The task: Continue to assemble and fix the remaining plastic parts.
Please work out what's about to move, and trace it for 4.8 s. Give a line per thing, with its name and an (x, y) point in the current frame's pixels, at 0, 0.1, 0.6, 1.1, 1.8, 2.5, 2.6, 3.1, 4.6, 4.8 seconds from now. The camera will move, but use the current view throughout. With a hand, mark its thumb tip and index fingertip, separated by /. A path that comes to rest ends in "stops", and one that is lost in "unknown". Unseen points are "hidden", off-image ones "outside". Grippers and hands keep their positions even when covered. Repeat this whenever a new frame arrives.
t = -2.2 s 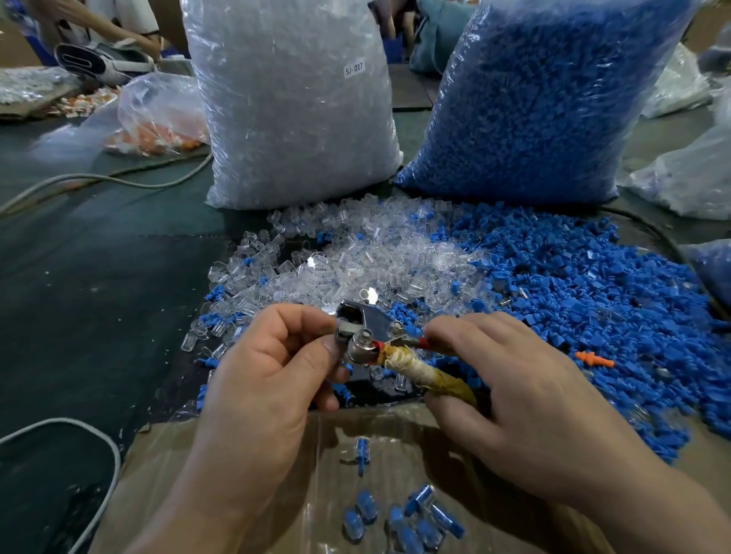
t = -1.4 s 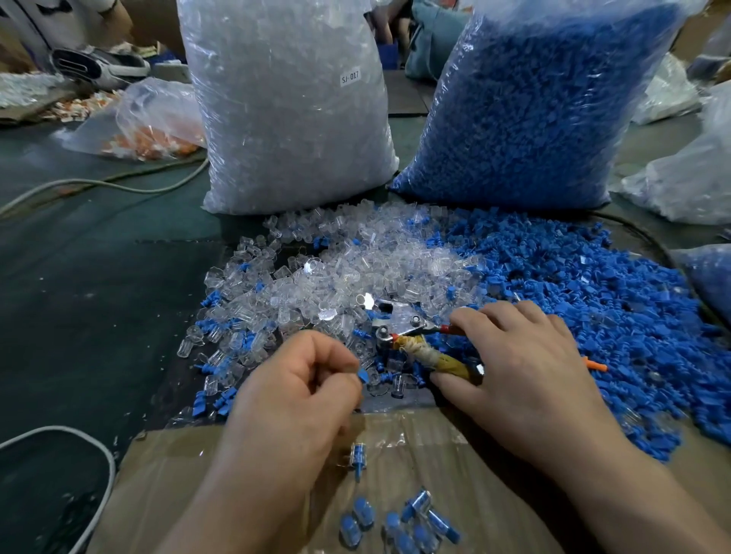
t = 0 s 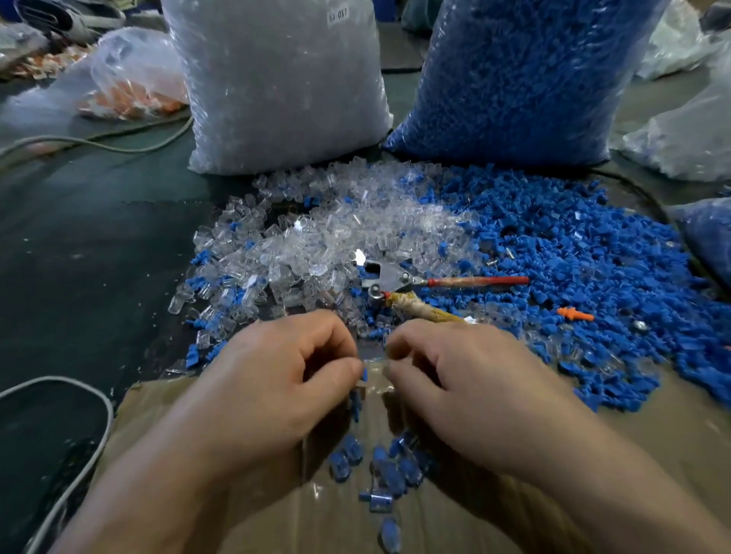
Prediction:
assembled blue and clear plastic connector: (363, 374) (365, 383) (372, 433) stops
clear plastic housing: hidden hidden hidden hidden hidden hidden hidden (355, 331) (339, 319) (336, 313)
left hand: (371, 360)/(361, 362) (375, 389)/(368, 384) (339, 337)/(315, 320) (365, 339)/(360, 325) (374, 349)/(375, 321) (378, 329)/(380, 303) (373, 336)/(377, 308) (348, 330)/(360, 308) (328, 316)/(337, 311) (324, 313)/(333, 310)
right hand: (377, 356)/(389, 363) (370, 372)/(376, 371) (384, 354)/(405, 350) (368, 336)/(395, 342) (391, 312)/(375, 316) (366, 331)/(365, 285) (360, 342)/(355, 298) (467, 273)/(504, 245) (382, 322)/(386, 311) (434, 259)/(425, 251)

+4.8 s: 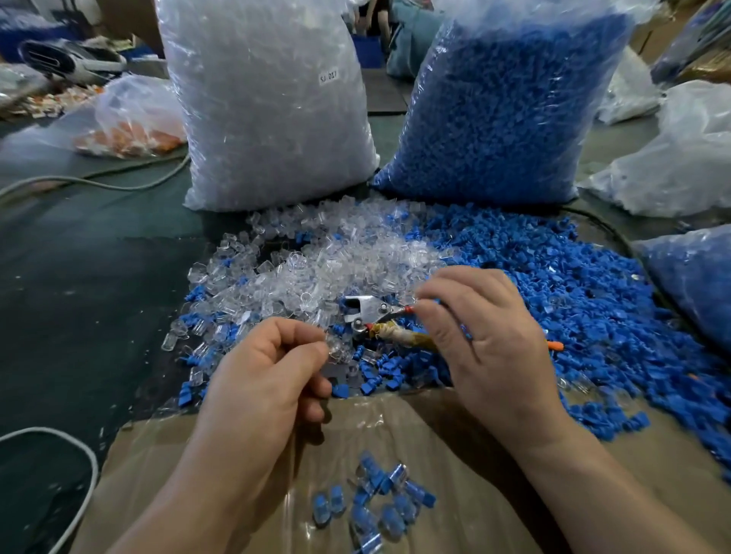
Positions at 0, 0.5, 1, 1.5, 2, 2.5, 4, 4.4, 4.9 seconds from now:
pliers with red and yellow taped handles: (397, 323) (397, 323) (397, 323) (397, 323) (402, 322) (398, 328) (393, 354) (408, 332) (397, 309)
clear plastic housing: (333, 347) (353, 353) (359, 362) (359, 362) (348, 362) (341, 358) (321, 340) (304, 331) (347, 361)
blue plastic insert: hidden hidden (366, 357) (363, 363) (354, 359) (346, 355) (324, 337) (308, 327) (350, 360)
left hand: (322, 348)/(331, 345) (347, 359)/(347, 347) (355, 368)/(358, 358) (365, 370)/(358, 363) (351, 371)/(354, 354) (343, 367)/(347, 349) (316, 350)/(328, 341) (301, 341)/(309, 331) (350, 366)/(351, 346)
right hand: (423, 298)/(415, 289) (366, 357)/(365, 344) (364, 365)/(354, 349) (366, 370)/(349, 356) (424, 340)/(417, 270) (396, 364)/(411, 302) (416, 389)/(391, 333) (426, 365)/(420, 314) (386, 348)/(392, 332)

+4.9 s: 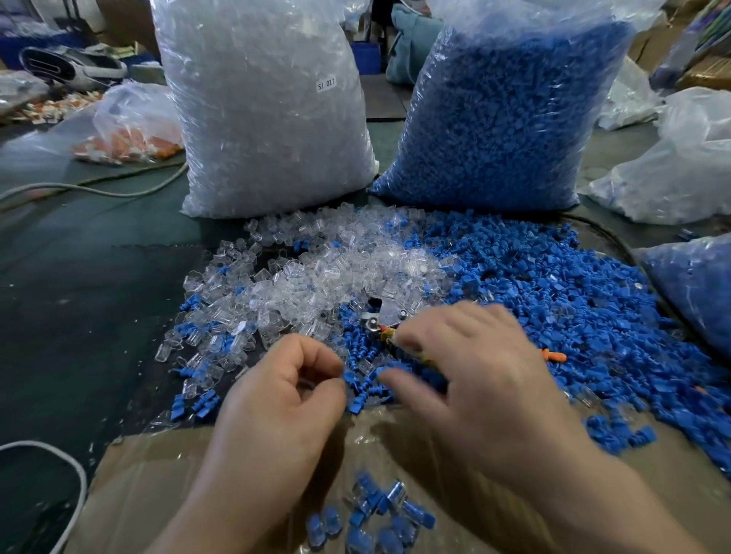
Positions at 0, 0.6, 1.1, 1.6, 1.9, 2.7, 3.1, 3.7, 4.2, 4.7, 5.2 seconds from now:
pliers with red and yellow taped handles: (395, 323) (419, 338) stops
clear plastic housing: (344, 376) (368, 376) (346, 434) (325, 490) stops
blue plastic insert: (347, 375) (371, 378) (348, 435) (325, 490) stops
clear plastic housing: hidden hidden hidden hidden hidden (357, 381) (331, 359) (331, 371) (352, 380) (352, 373) (341, 367)
blue plastic insert: hidden hidden hidden hidden hidden hidden (381, 363) hidden hidden (356, 370) (346, 364)
left hand: (347, 380)/(349, 359) (363, 360)/(356, 384) (347, 466)/(337, 456) (350, 390)/(344, 375) (367, 393)/(351, 368) (355, 386)/(361, 366) (327, 357)/(326, 349) (324, 369)/(326, 370) (354, 377)/(350, 369) (365, 402)/(353, 389) (340, 376)/(341, 361)
right hand: (383, 362)/(391, 345) (366, 387)/(393, 414) (350, 442)/(384, 426) (350, 392)/(357, 386) (367, 389)/(371, 391) (369, 382)/(370, 376) (390, 366)/(369, 349) (370, 382)/(349, 374) (361, 381)/(355, 353) (361, 364)/(353, 364) (396, 361)/(405, 283)

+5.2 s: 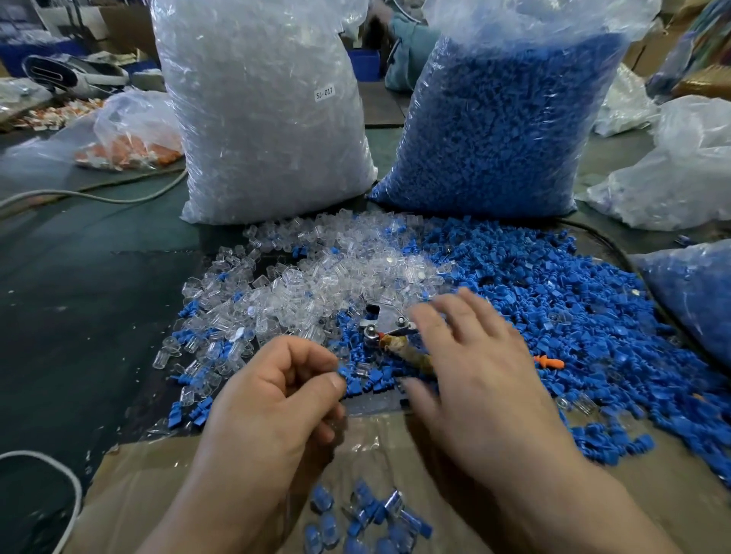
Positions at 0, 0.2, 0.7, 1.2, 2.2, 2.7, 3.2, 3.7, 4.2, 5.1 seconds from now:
pliers with red and yellow taped handles: (404, 340) (411, 345) (416, 343) (386, 373) (405, 364) (416, 341) (419, 328) stops
clear plastic housing: (339, 376) (338, 374) (335, 371) (320, 360) (309, 358) (346, 380) (357, 375) (339, 426) (367, 480) (378, 472)
blue plastic insert: (344, 372) (342, 370) (339, 368) (317, 357) (314, 355) (350, 378) (362, 378) (343, 428) (377, 485) (391, 475)
left hand: (337, 384)/(338, 369) (336, 382)/(339, 365) (333, 381)/(337, 371) (317, 373)/(318, 353) (308, 369)/(312, 357) (343, 377)/(346, 355) (346, 374)/(354, 383) (345, 417)/(348, 412) (374, 461)/(365, 441) (334, 378)/(340, 366)
right hand: (393, 369)/(403, 292) (407, 365)/(423, 302) (421, 367)/(425, 322) (408, 407)/(389, 350) (400, 396)/(408, 338) (395, 362)/(410, 325) (367, 379)/(380, 400) (385, 420)/(425, 448) (376, 451)/(404, 457) (383, 372)/(394, 373)

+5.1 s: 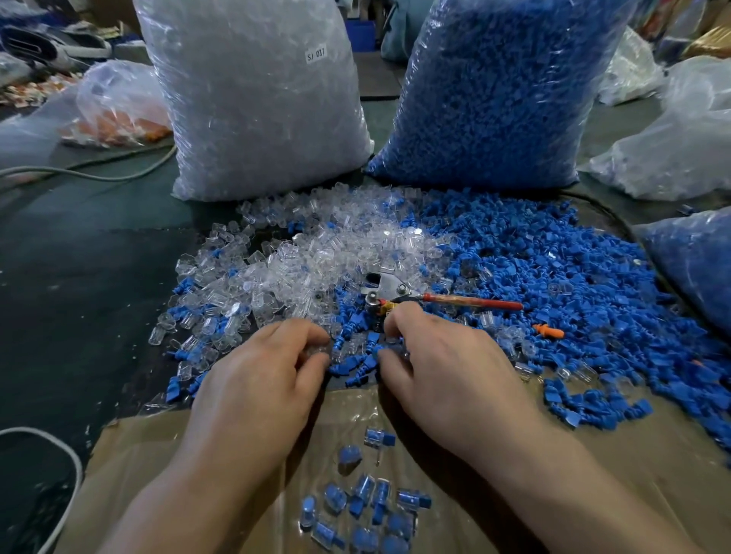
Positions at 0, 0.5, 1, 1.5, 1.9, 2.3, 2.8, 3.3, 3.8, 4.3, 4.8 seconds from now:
pliers with red and yellow taped handles: (416, 300) (416, 300) (416, 300) (416, 300) (416, 300) (416, 300) (416, 300) (405, 309) (393, 291) (381, 337) (382, 348)
clear plastic housing: hidden hidden (371, 347) (362, 347) (348, 342) (347, 346) (348, 349) (326, 344) (315, 330) (320, 334) (318, 335)
blue plastic insert: hidden (373, 340) (379, 353) (368, 336) (369, 335) (352, 344) (353, 349) (332, 340) (320, 327) (318, 333) (314, 332)
left hand: (329, 350)/(335, 339) (327, 344)/(326, 318) (370, 348)/(380, 342) (371, 363)/(361, 339) (341, 344)/(346, 337) (348, 358)/(356, 339) (354, 372)/(352, 341) (324, 355)/(325, 335) (317, 351)/(316, 322) (323, 345)/(316, 327) (319, 347)/(314, 331)
right hand: (377, 342)/(388, 344) (378, 334)/(373, 337) (377, 335)/(366, 330) (367, 347)/(365, 338) (377, 335)/(366, 327) (359, 344)/(348, 342) (364, 353)/(346, 338) (407, 339)/(425, 284) (406, 337)/(410, 295) (404, 384)/(386, 316) (405, 389)/(377, 324)

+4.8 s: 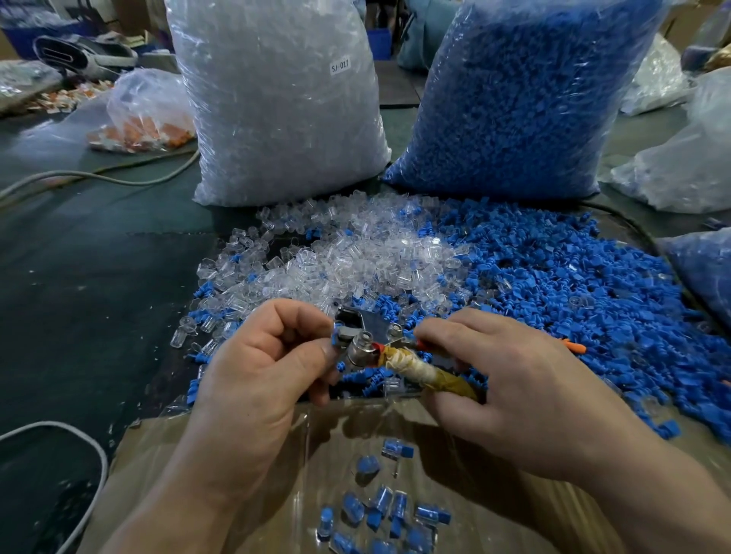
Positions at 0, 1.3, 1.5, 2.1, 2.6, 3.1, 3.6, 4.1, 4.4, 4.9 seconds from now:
pliers with red and yellow taped handles: (404, 356) (430, 323) stops
clear plastic housing: (338, 342) (371, 365) (373, 391) (380, 475) (375, 469) stops
blue plastic insert: (335, 338) (373, 368) (375, 394) (380, 475) (375, 469) stops
clear plastic housing: hidden hidden hidden hidden hidden hidden (361, 352) (376, 354) (373, 356) hidden
blue plastic insert: hidden hidden hidden hidden hidden hidden hidden (383, 384) (404, 372) hidden
left hand: (340, 353)/(336, 337) (361, 348)/(367, 367) (389, 346)/(379, 368) (379, 450)/(388, 433) (376, 380)/(361, 317) (361, 365)/(369, 359) (361, 357)/(360, 348) (381, 369)/(387, 359) (363, 353)/(369, 341) (386, 363)/(376, 344)
right hand: (427, 398)/(397, 332) (385, 363)/(390, 376) (384, 362)/(401, 397) (378, 444)/(394, 448) (359, 386)/(378, 360) (380, 371)/(386, 369) (378, 359)/(379, 344) (387, 353)/(372, 345) (377, 371)/(372, 344) (371, 386)/(356, 351)

